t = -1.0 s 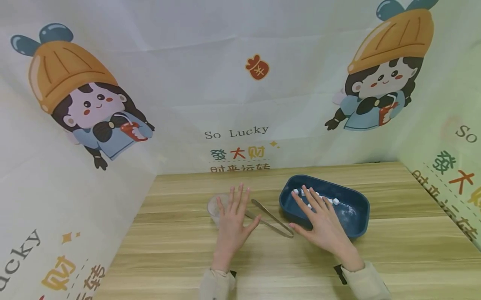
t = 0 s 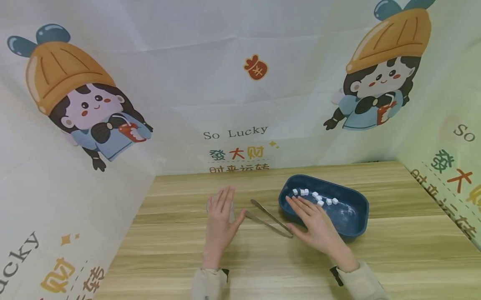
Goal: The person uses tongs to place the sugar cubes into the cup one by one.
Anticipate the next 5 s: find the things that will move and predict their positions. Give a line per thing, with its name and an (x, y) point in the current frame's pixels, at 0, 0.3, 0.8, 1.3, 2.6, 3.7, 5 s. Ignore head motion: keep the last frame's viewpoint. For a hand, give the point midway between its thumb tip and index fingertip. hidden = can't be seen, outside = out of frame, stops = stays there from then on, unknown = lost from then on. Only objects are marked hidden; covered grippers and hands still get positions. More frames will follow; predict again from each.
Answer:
metal tongs: (270, 221) (270, 221) (270, 221) (270, 221) (270, 221) (270, 221) (255, 219)
left hand: (234, 195) (228, 194) (217, 194) (213, 195) (217, 198) (214, 202) (214, 203)
right hand: (277, 208) (276, 209) (270, 209) (269, 212) (264, 204) (252, 205) (257, 211)

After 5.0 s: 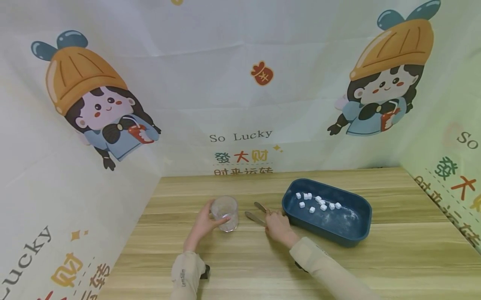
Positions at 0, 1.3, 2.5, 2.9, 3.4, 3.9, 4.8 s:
metal tongs: (261, 216) (261, 217) (266, 218) (273, 213) (288, 203) (300, 199) (322, 187)
right hand: (260, 214) (261, 213) (263, 214) (270, 209) (283, 203) (294, 199) (315, 191)

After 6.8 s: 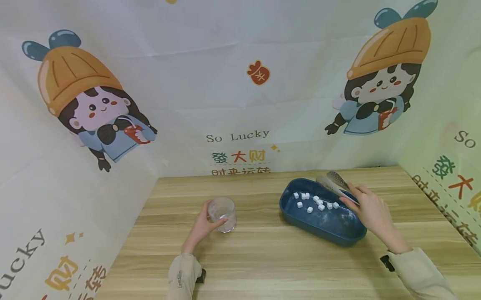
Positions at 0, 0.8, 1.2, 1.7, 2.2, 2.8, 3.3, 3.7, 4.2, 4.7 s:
metal tongs: (338, 187) (338, 194) (337, 198) (335, 203) (334, 205) (333, 207) (333, 208) (333, 208) (333, 207) (332, 202)
right hand: (329, 187) (330, 193) (328, 198) (328, 203) (326, 205) (323, 207) (324, 207) (325, 208) (324, 206) (325, 200)

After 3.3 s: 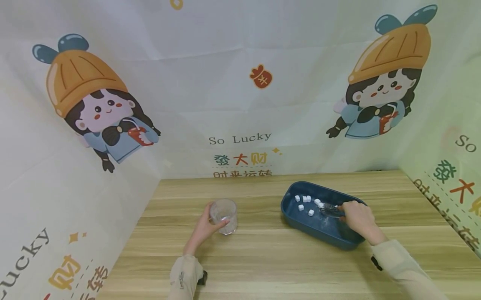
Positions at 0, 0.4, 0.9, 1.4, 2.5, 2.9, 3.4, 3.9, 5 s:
metal tongs: (334, 211) (335, 210) (334, 209) (334, 205) (326, 192) (319, 187) (309, 185) (293, 185) (260, 193)
white sugar cube: hidden hidden hidden (321, 200) (309, 183) (301, 177) (291, 175) (275, 175) (242, 186)
right hand: (325, 210) (326, 210) (325, 208) (326, 203) (318, 192) (312, 188) (302, 186) (288, 185) (257, 192)

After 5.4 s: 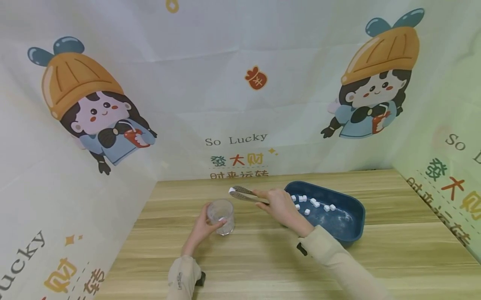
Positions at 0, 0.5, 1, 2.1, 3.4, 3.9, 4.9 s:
metal tongs: (249, 195) (240, 199) (237, 201) (237, 203) (246, 198) (251, 196) (271, 185)
white sugar cube: (232, 190) (224, 196) (220, 197) hidden hidden hidden hidden
right hand: (246, 194) (238, 197) (235, 199) (234, 200) (244, 196) (247, 194) (267, 185)

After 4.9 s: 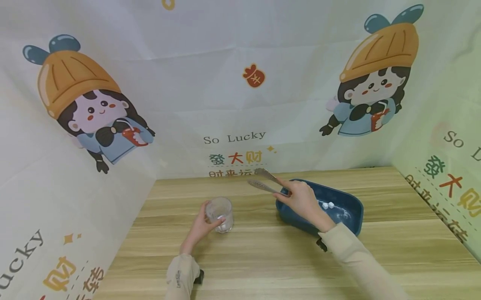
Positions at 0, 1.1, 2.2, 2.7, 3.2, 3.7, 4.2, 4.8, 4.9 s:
metal tongs: (270, 183) (291, 178) (311, 184) (318, 190) (323, 196) (325, 199) stops
right hand: (266, 183) (284, 179) (304, 184) (311, 189) (316, 195) (318, 199) stops

